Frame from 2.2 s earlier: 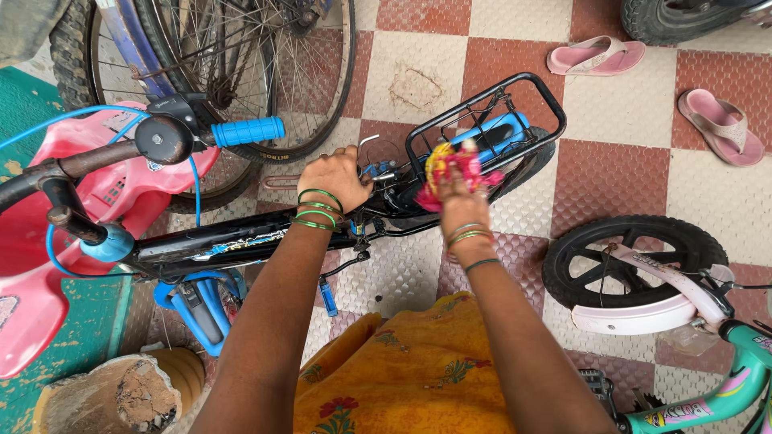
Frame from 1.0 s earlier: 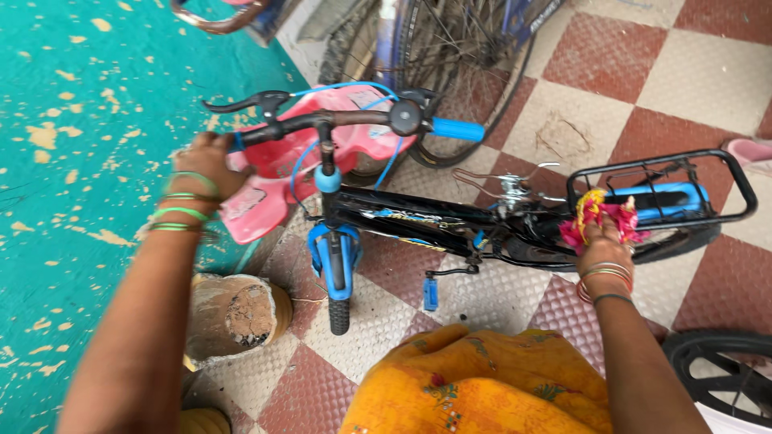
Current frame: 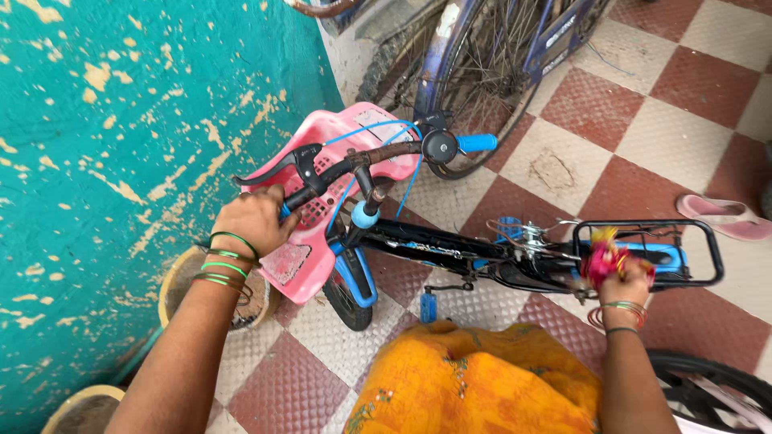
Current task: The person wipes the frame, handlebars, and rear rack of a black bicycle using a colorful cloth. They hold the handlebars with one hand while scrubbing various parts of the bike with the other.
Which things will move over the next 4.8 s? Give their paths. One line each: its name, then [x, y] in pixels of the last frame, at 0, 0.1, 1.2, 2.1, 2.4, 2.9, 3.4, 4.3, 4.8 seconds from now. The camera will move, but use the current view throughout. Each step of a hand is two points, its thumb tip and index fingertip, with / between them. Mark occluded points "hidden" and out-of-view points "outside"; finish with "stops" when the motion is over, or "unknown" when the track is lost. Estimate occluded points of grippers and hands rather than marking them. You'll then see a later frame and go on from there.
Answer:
black and blue bicycle with pink basket: [446, 250] [442, 251] [431, 249] [422, 253] [439, 261] [423, 262] [447, 260] [428, 254] [426, 248]
pink and yellow cloth: [609, 258] [609, 242] [477, 251] [479, 254] [397, 239] [486, 257] [421, 234] [388, 254] [401, 263]
left hand: [299, 215]/[276, 200] [301, 219]/[281, 207] [313, 257]/[297, 248] [315, 286]/[295, 272] [318, 271]/[297, 260] [319, 276]/[301, 265] [332, 261]/[319, 250] [324, 260]/[322, 247] [321, 270]/[318, 250]
right hand: [616, 265]/[617, 257] [608, 254]/[615, 243] [461, 266]/[469, 252] [468, 269]/[477, 249] [395, 263]/[395, 234] [487, 270]/[500, 257] [423, 251]/[424, 238] [380, 268]/[378, 263] [411, 256]/[418, 246]

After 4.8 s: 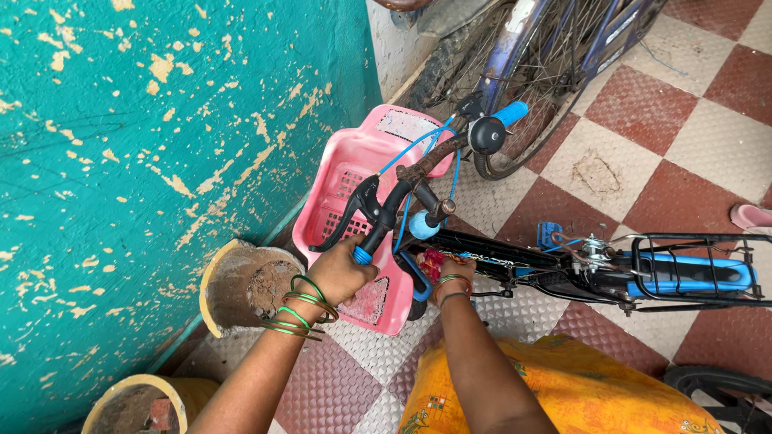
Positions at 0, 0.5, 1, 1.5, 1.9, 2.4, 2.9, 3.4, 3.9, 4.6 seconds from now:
black and blue bicycle with pink basket: [485, 254] [485, 258] [483, 266] [488, 268] [472, 270] [475, 268] [492, 267] [475, 261] [484, 255] [489, 275]
pink and yellow cloth: [434, 263] [425, 260] [412, 257] [456, 230] [513, 256] [454, 239] [432, 259] hidden hidden [542, 270]
left hand: [376, 271]/[370, 250] [373, 272]/[370, 255] [370, 272]/[368, 256] [361, 286]/[357, 270] [361, 300]/[353, 282] [354, 314]/[345, 289] [357, 321]/[347, 294] [347, 342]/[341, 319] [352, 325]/[341, 310] [361, 304]/[350, 281]
right hand: [445, 256]/[452, 246] [440, 254]/[445, 250] [425, 252]/[423, 245] [434, 251]/[437, 228] [496, 268]/[495, 247] [457, 262]/[449, 246] [408, 235]/[408, 246] [398, 244]/[401, 240] [412, 257]/[414, 258] [538, 281]/[538, 270]

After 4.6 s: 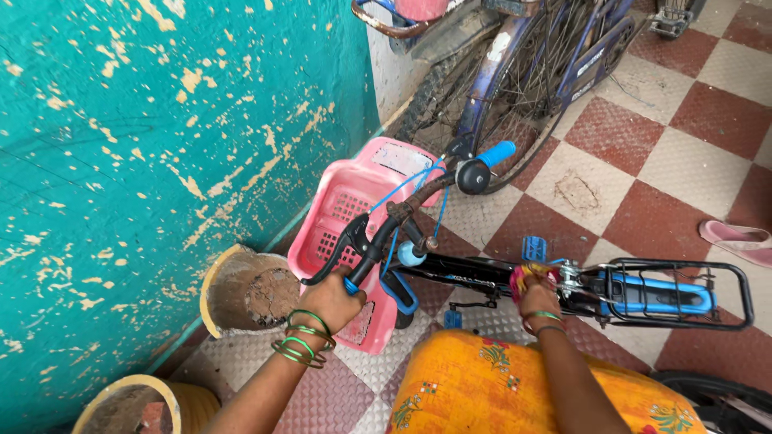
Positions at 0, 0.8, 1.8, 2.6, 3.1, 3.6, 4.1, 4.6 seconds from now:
pink and yellow cloth: [528, 278] [518, 273] [593, 285] [579, 292] [574, 297] [569, 292] [573, 296] [584, 254]
right hand: [524, 289]/[525, 278] [507, 289]/[513, 264] [590, 294]/[604, 285] [553, 294]/[579, 276] [555, 292]/[579, 285] [553, 291]/[581, 282] [558, 293]/[580, 289] [572, 248]/[592, 237]

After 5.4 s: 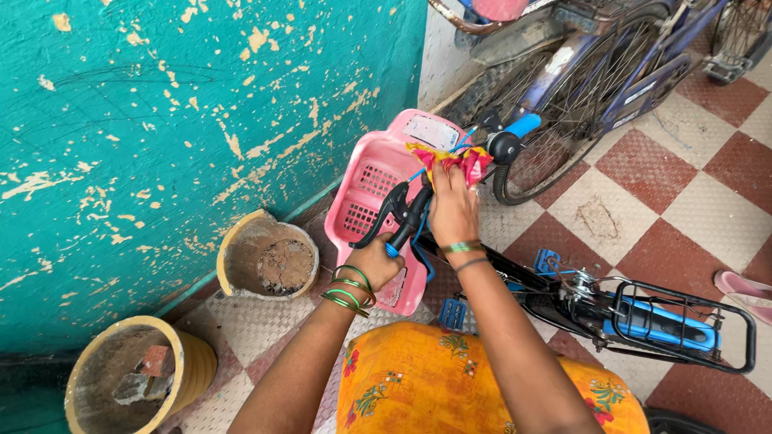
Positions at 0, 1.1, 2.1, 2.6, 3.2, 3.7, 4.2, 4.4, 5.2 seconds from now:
black and blue bicycle with pink basket: [497, 268] [511, 279] [507, 284] [476, 271] [485, 276] [506, 293] [523, 308] [486, 295] [521, 300]
pink and yellow cloth: [452, 163] [474, 169] [443, 193] [477, 174] [490, 150] [462, 182] [474, 252] [501, 232] [476, 220]
left hand: [400, 261]/[395, 241] [400, 267]/[394, 244] [405, 260]/[392, 253] [412, 256]/[399, 250] [412, 263]/[398, 257] stops
right hand: [439, 193]/[438, 162] [460, 191]/[454, 165] [436, 224]/[417, 207] [478, 188]/[479, 156] [478, 167]/[468, 153] [454, 218]/[440, 193] [479, 271]/[482, 247] [495, 242]/[515, 217] [456, 233]/[472, 209]

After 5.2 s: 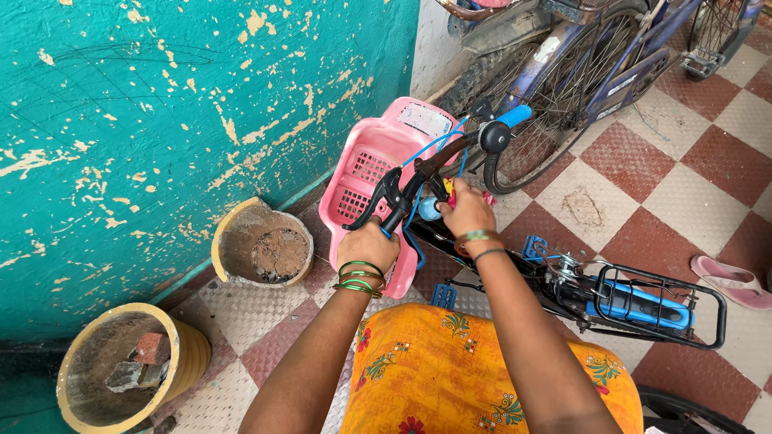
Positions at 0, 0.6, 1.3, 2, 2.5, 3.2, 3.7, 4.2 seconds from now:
black and blue bicycle with pink basket: [501, 263] [478, 255] [466, 243] [486, 252] stops
pink and yellow cloth: [458, 193] [475, 227] [475, 127] [372, 191] [400, 197] [399, 219] [400, 223] [431, 179]
left hand: [394, 236]/[380, 228] [394, 234]/[380, 224] [390, 239]/[378, 231] [394, 236]/[381, 230] [395, 232]/[380, 232] [383, 248]/[376, 237] stops
right hand: [439, 206]/[455, 182] [492, 213]/[484, 205] [460, 146]/[462, 144] [388, 215]/[364, 199] [406, 222]/[393, 200] [405, 245]/[389, 226] [398, 254]/[385, 230] [422, 199]/[419, 183]

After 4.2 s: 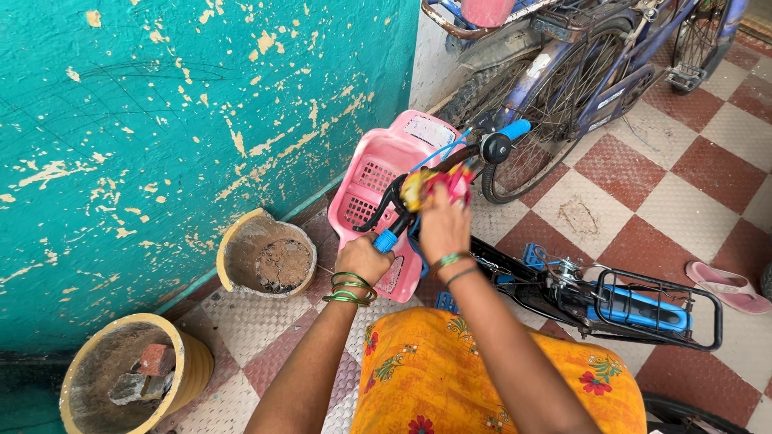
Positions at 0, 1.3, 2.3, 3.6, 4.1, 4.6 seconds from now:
pink and yellow cloth: [437, 186] [422, 193] [491, 160] [503, 243] [507, 162] [462, 229]
left hand: [390, 254]/[380, 244] [391, 254]/[381, 241] [390, 268]/[377, 256] [392, 242]/[377, 235] stops
right hand: [428, 205]/[425, 190] [412, 207]/[420, 197] [475, 177]/[479, 165] [504, 251]/[501, 237] [509, 157]/[513, 147] [471, 226]/[476, 225]

